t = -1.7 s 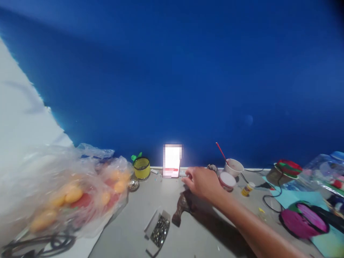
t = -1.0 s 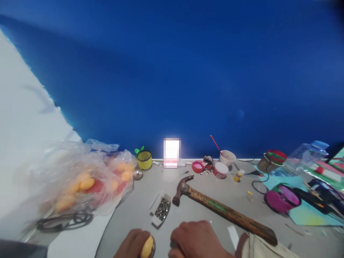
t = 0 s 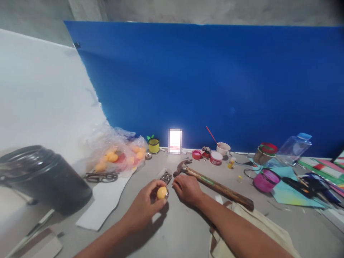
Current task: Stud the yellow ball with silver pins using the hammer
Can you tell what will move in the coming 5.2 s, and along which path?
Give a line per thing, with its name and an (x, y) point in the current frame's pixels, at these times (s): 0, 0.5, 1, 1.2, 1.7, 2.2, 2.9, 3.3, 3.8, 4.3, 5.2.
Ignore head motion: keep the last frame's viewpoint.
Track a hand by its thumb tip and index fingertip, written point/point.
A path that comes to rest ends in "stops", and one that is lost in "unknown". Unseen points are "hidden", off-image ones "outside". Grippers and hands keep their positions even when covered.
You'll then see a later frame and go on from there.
yellow ball studded with silver pins: (162, 193) (167, 193) (160, 201) (159, 201) (164, 195) (157, 197) hidden hidden hidden (164, 195) hidden
left hand: (163, 202)/(166, 190) (168, 193)/(170, 188) (167, 191)/(165, 201) (166, 189)/(166, 201) (166, 189)/(168, 193) (164, 183)/(162, 196) (162, 179)/(163, 184) (166, 179)/(165, 182) (164, 175)/(164, 178) (166, 195)/(167, 196) (172, 196)/(172, 200)
right hand: (174, 184)/(177, 187) (174, 185)/(176, 188) (174, 186)/(176, 188) (174, 186)/(176, 188) (175, 186)/(175, 187) (175, 186)/(175, 187) (175, 185)/(174, 186) (175, 185)/(174, 186) (175, 184)/(175, 186) (172, 193)/(169, 191) (173, 197)/(168, 198)

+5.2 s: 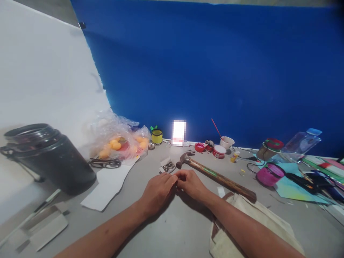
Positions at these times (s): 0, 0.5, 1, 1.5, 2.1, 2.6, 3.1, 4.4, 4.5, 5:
yellow ball studded with silver pins: hidden hidden (165, 184) (165, 184) (164, 185) (162, 180) (170, 177) (167, 182) stops
left hand: (174, 183)/(174, 187) (172, 183)/(173, 187) (171, 183)/(173, 186) (171, 180)/(171, 181) (172, 188)/(173, 186) (173, 181)/(170, 181) (176, 181)/(173, 173) (175, 188)/(171, 187) stops
right hand: (175, 184)/(171, 185) (178, 184)/(172, 185) (177, 182)/(175, 183) (176, 182)/(175, 183) (176, 185)/(175, 187) (176, 184)/(175, 185) (176, 175)/(177, 176) (171, 186)/(171, 187) stops

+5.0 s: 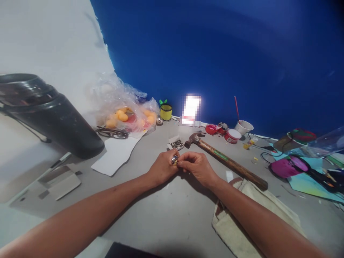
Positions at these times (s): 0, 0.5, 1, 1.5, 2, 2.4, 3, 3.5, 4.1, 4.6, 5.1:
yellow ball studded with silver pins: (175, 159) (176, 160) (177, 160) (176, 159) (177, 160) (177, 160) (177, 160) (177, 159) (175, 156) (175, 155) (172, 146)
left hand: (181, 165)/(176, 164) (179, 163)/(176, 164) (180, 163)/(175, 164) (181, 163)/(174, 164) (180, 162)/(175, 164) (180, 163)/(176, 164) (178, 163)/(177, 163) (178, 162)/(175, 162) (179, 163)/(177, 161) (181, 162)/(179, 160) (177, 146)/(178, 142)
right hand: (178, 164)/(179, 164) (177, 163)/(180, 163) (178, 162)/(181, 164) (178, 162)/(180, 165) (177, 163)/(180, 165) (178, 162)/(181, 165) (178, 164)/(182, 166) (178, 164)/(180, 165) (179, 154)/(184, 163) (179, 150)/(186, 162) (185, 146)/(187, 158)

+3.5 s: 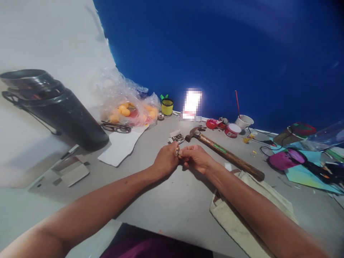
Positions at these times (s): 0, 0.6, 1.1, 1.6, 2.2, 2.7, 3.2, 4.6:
yellow ball studded with silver pins: (177, 152) (176, 149) (176, 148) (173, 139) (165, 140) (166, 138) (161, 138) (162, 139)
left hand: (179, 155)/(176, 155) (180, 155)/(178, 154) (181, 154)/(179, 152) (177, 138)/(179, 136) (170, 135)/(170, 134) (169, 127)/(171, 135) (167, 130)/(167, 134) (165, 128)/(167, 136)
right hand: (178, 156)/(180, 157) (179, 147)/(184, 156) (180, 143)/(186, 155) (186, 139)/(187, 151) (178, 154)/(185, 162) (178, 155)/(184, 162) (180, 149)/(183, 156) (176, 135)/(179, 136)

